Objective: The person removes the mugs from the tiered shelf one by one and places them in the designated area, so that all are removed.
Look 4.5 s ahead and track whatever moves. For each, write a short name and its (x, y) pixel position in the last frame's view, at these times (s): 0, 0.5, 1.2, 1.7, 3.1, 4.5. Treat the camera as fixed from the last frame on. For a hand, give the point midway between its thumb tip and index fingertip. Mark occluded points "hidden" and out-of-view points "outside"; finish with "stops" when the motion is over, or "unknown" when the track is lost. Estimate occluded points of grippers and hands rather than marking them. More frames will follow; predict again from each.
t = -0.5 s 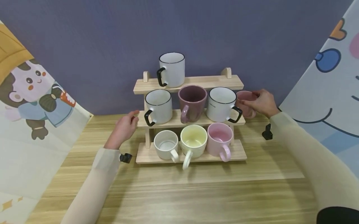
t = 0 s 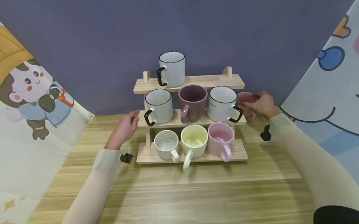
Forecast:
left hand: (139, 114) (138, 114) (138, 114) (138, 114) (136, 88) (177, 52)
right hand: (250, 99) (251, 100) (252, 102) (243, 113) (242, 115) (241, 116)

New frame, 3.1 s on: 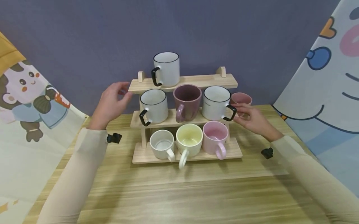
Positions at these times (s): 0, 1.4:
left hand: (131, 87) (171, 53)

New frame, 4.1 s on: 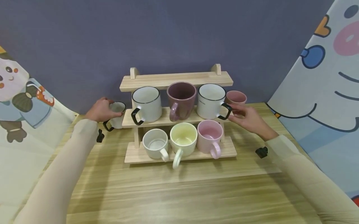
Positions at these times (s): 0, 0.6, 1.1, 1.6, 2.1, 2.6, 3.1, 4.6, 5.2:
white mug with black rim and handle: (147, 104) (147, 104) (147, 104) (147, 104) (147, 104) (148, 104) (139, 103) (109, 132) (112, 132)
left hand: (118, 109) (119, 108) (115, 102) (126, 96) (147, 96) (148, 95) (138, 93) (107, 125) (110, 127)

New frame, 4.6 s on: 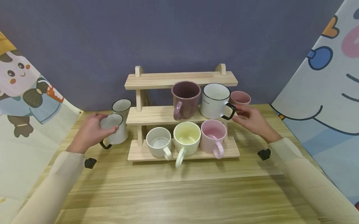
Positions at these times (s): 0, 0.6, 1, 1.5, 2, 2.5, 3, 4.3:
white mug with black rim and handle: (114, 129) (117, 129) (117, 127) (118, 125) (119, 125) (122, 125) stops
left hand: (112, 122) (115, 124) (114, 123) (115, 121) (115, 121) (115, 114) (140, 101) (184, 91)

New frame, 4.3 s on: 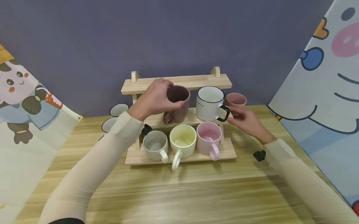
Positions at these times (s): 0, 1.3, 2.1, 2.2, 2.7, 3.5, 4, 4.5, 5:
dark purple mug: (177, 104) (106, 130) (109, 152) (110, 151) (109, 148) (107, 146) (114, 150) stops
left hand: (178, 95) (102, 124) (107, 148) (108, 148) (106, 146) (105, 143) (120, 127) (130, 120) (131, 121)
right hand: (230, 114) (230, 114) (230, 114) (229, 114) (229, 114) (229, 114) (229, 113) (230, 113) (232, 99)

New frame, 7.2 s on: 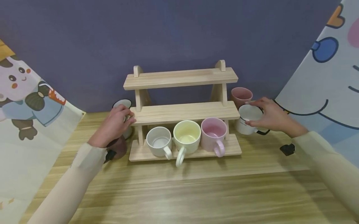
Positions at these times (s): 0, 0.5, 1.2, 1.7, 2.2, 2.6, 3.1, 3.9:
right hand: (251, 114) (245, 113) (247, 112) (250, 111) (251, 108) (246, 107) (220, 126) (218, 132)

